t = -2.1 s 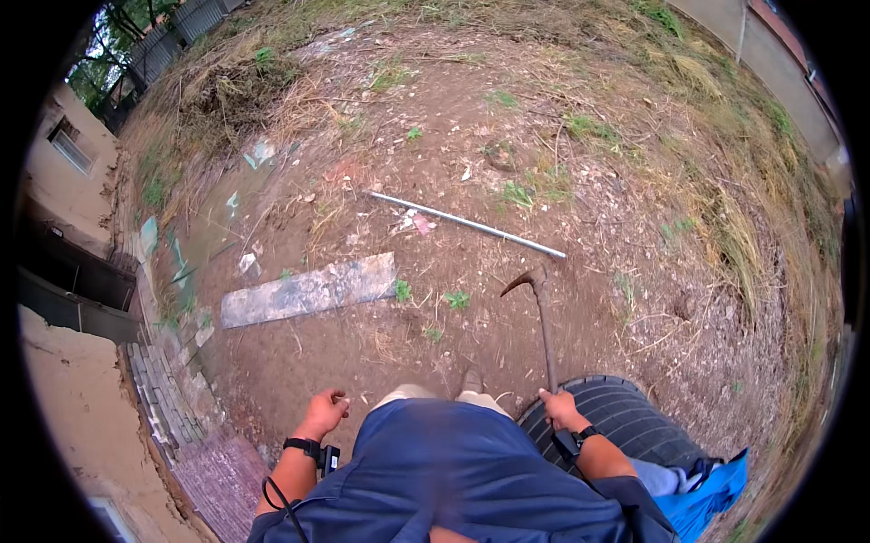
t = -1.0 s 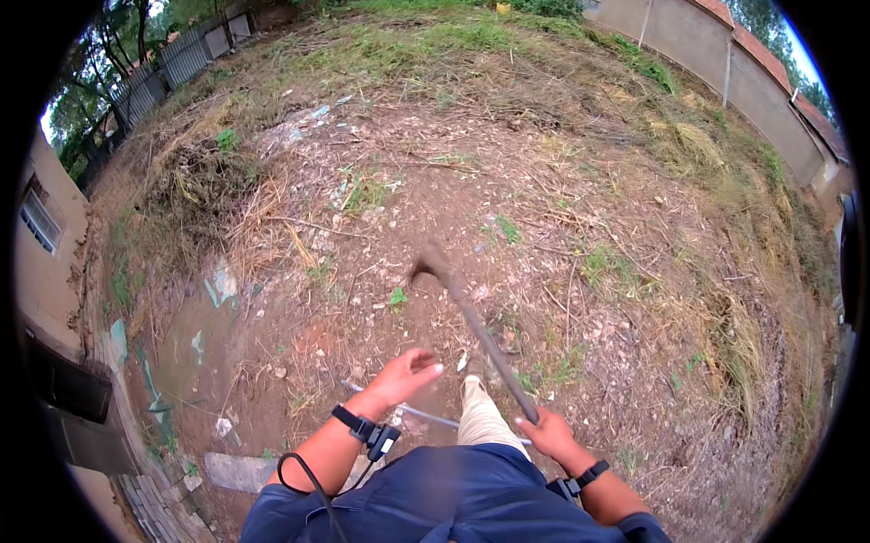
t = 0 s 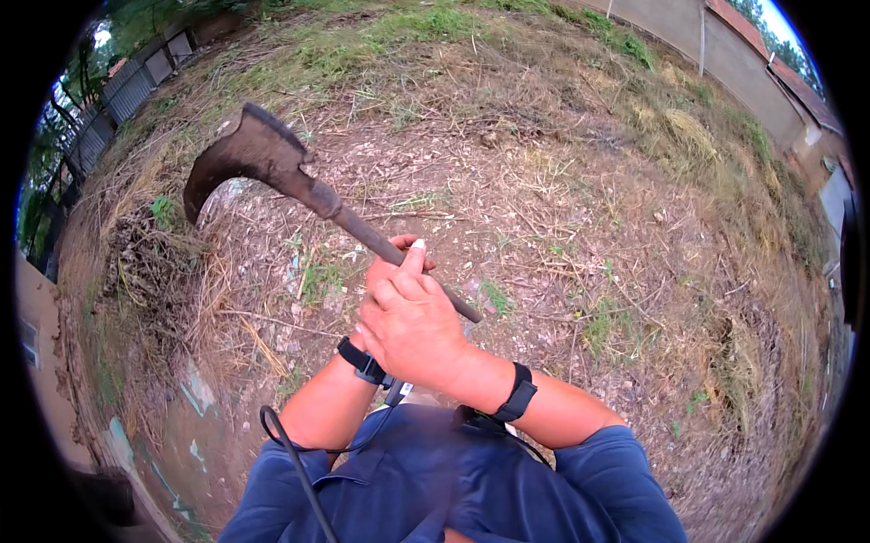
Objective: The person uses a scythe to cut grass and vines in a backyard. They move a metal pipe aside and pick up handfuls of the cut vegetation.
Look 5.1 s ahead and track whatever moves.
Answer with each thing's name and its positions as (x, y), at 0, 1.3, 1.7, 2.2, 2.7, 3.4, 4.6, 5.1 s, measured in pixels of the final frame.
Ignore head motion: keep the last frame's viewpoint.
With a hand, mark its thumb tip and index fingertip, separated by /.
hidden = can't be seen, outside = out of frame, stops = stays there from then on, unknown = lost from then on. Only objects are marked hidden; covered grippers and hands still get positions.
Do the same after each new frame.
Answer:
long-handled scythe with curved blade: (326, 204) (516, 66) (534, 63) (571, 64) (603, 75) (593, 56) (650, 111) (633, 81)
left hand: (420, 250)/(415, 242) (528, 102)/(526, 101) (543, 87)/(541, 89) (576, 87)/(573, 89) (604, 93)/(603, 96) (607, 66)/(605, 69) (592, 80)/(587, 82) (582, 58)/(578, 60)
right hand: (365, 335)/(370, 311) (496, 94)/(495, 93) (520, 87)/(522, 88) (565, 78)/(566, 79) (592, 81)/(594, 83) (623, 86)/(626, 89) (652, 117)/(654, 119) (634, 86)/(636, 86)

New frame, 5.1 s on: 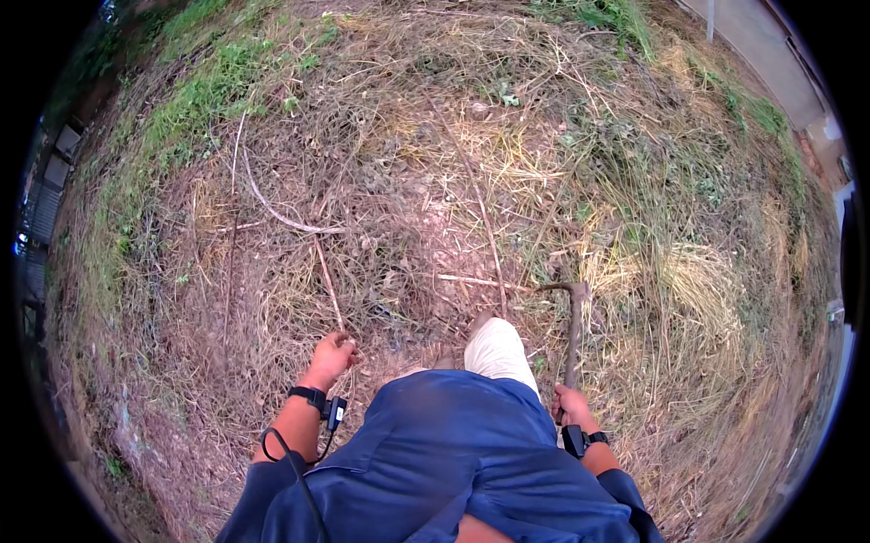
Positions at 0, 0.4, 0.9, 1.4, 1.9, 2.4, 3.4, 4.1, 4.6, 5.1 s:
long-handled scythe with curved blade: (574, 333) (544, 230) (442, 94) (336, 51) (297, 148) (224, 130) (207, 109) (179, 143) (175, 133) (262, 113)
left hand: (351, 344)/(348, 336) (362, 305)/(356, 306) (438, 136)/(434, 145) (386, 56)/(391, 60) (335, 156)/(336, 157) (266, 132)/(273, 134) (258, 116)/(262, 121) (235, 145)/(240, 149) (242, 132)/(247, 139) (307, 134)/(307, 144)
right hand: (556, 383)/(557, 393) (547, 281)/(551, 290) (509, 139)/(513, 142) (420, 51)/(417, 52) outside outside outside outside outside outside

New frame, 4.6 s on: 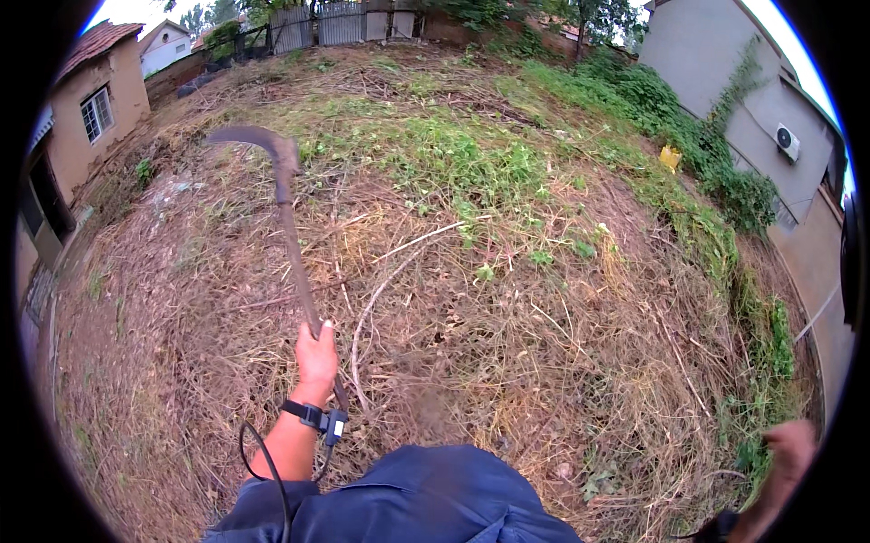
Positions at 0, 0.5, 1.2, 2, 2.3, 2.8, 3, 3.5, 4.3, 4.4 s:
long-handled scythe with curved blade: (291, 238) (382, 312) (500, 359) (538, 316) (552, 289) (566, 256) (574, 256) (593, 206) (607, 185) (608, 181)
left hand: (327, 324)/(325, 333) (372, 390)/(365, 392) (474, 413)/(462, 414) (528, 359)/(517, 362) (543, 319)/(532, 322) (561, 278)/(551, 280) (571, 273)/(561, 275) (595, 221)/(590, 223) (607, 188)/(601, 189) (608, 184)/(602, 185)
right hand: (780, 443)/(773, 443) (565, 511)/(549, 505) (673, 409)/(660, 404) (642, 433)/(638, 437) (648, 391)/(645, 396) (655, 345)/(653, 348) (652, 333)/(651, 336) (670, 290)/(669, 292) (664, 234)/(663, 235) (664, 228)/(663, 230)

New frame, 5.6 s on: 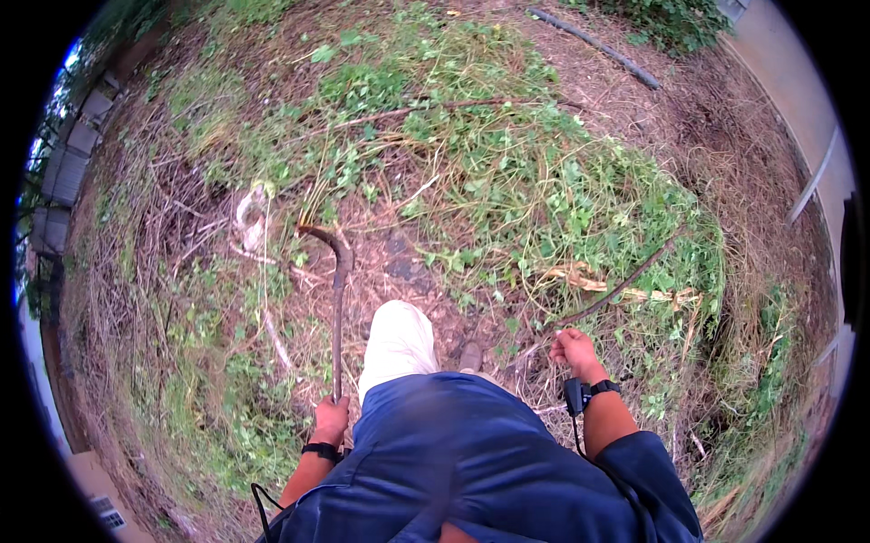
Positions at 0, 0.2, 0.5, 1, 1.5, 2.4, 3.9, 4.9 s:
long-handled scythe with curved blade: (339, 310) (351, 274) (362, 191) (380, 118) (414, 73) (494, 26) (591, 19) (666, 63)
left hand: (348, 396)/(344, 403) (349, 351)/(343, 360) (344, 256)/(339, 265) (355, 173)/(349, 181) (392, 113)/(386, 117) (469, 45)/(465, 45) (571, 9)/(566, 10) (648, 49)/(644, 49)
right hand: (559, 333)/(557, 338) (564, 314)/(561, 319) (563, 259)/(560, 265) (556, 211)/(553, 217) (578, 162)/(575, 168) (600, 155)/(596, 159) (658, 84)/(655, 85) (652, 72)/(649, 72)

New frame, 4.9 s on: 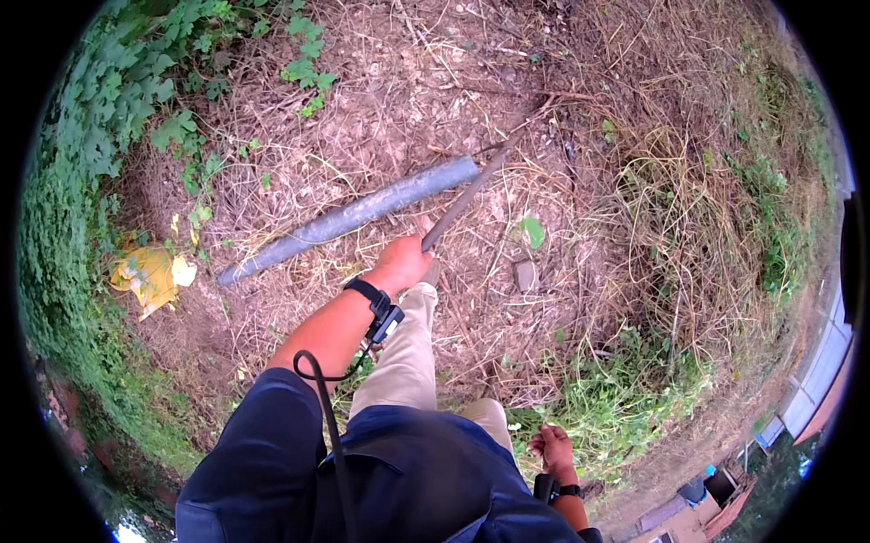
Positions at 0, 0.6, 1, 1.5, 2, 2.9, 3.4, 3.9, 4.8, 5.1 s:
long-handled scythe with curved blade: (476, 186) (431, 256) (325, 321) (217, 418) (189, 460) (248, 520) (275, 497) (283, 486) (287, 466) (301, 471)
thick dark gray pipe: (353, 216) (338, 239) (270, 236) (185, 285) (161, 309) (183, 360) (194, 375) (89, 338) (101, 240) (115, 240)
left hand: (430, 257)/(420, 253) (376, 332)/(367, 325) (335, 476)/(317, 464) (319, 529)/(302, 525) (307, 539)/(302, 535) (333, 525)/(338, 526) (352, 503)/(357, 504) (358, 492)/(365, 494) (362, 480)/(369, 481) (370, 480)/(377, 480)
right hand: (545, 429)/(540, 432) (575, 354)/(571, 359) (527, 250)/(526, 249) (220, 322)/(202, 245) (130, 414)/(101, 375) (180, 464)/(131, 447) (188, 463)/(142, 458) unknown

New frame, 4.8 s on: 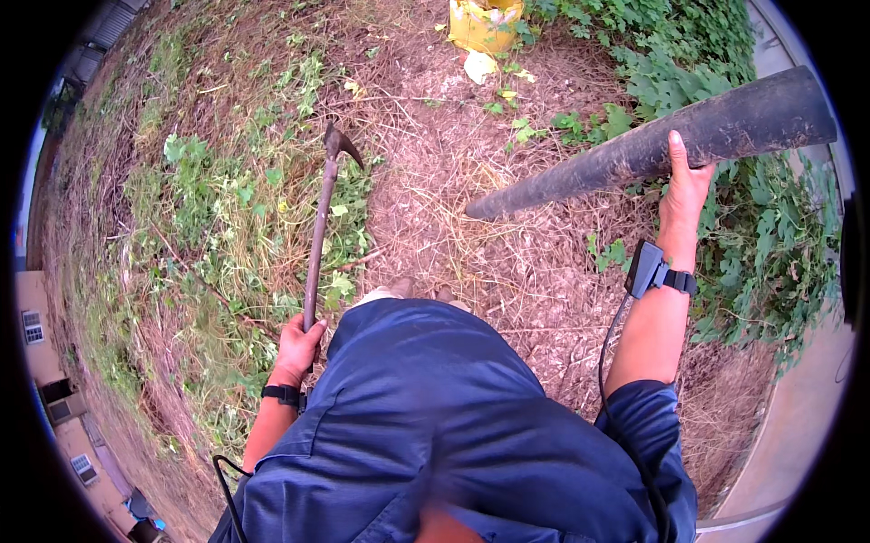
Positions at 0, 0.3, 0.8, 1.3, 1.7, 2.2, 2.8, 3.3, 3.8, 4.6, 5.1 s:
long-handled scythe with curved blade: (322, 214) (312, 228) (315, 223) (309, 193) (283, 166) (278, 177) (277, 131) (303, 109) (318, 86) (363, 66) (415, 5)
thick dark gray pipe: (639, 153) (621, 148) (602, 120) (580, 58) (558, 42) outside outside (363, 36) stops
left hand: (324, 321)/(319, 326) (322, 328)/(317, 332) (324, 325)/(319, 328) (305, 281)/(301, 285) (282, 247)/(278, 251) (288, 241)/(285, 249) (300, 185)/(297, 192) (296, 160)/(293, 168) (294, 130)/(292, 136) (322, 107)/(317, 114) (384, 32)/(380, 38)
right hand: (674, 133)/(704, 126) (637, 134)/(669, 124) (586, 128)/(617, 109) (539, 77)/(570, 66) (513, 64)/(554, 54) outside outside (455, 102)/(465, 106) (456, 150)/(459, 154) (484, 185)/(483, 190) (476, 207)/(475, 212)

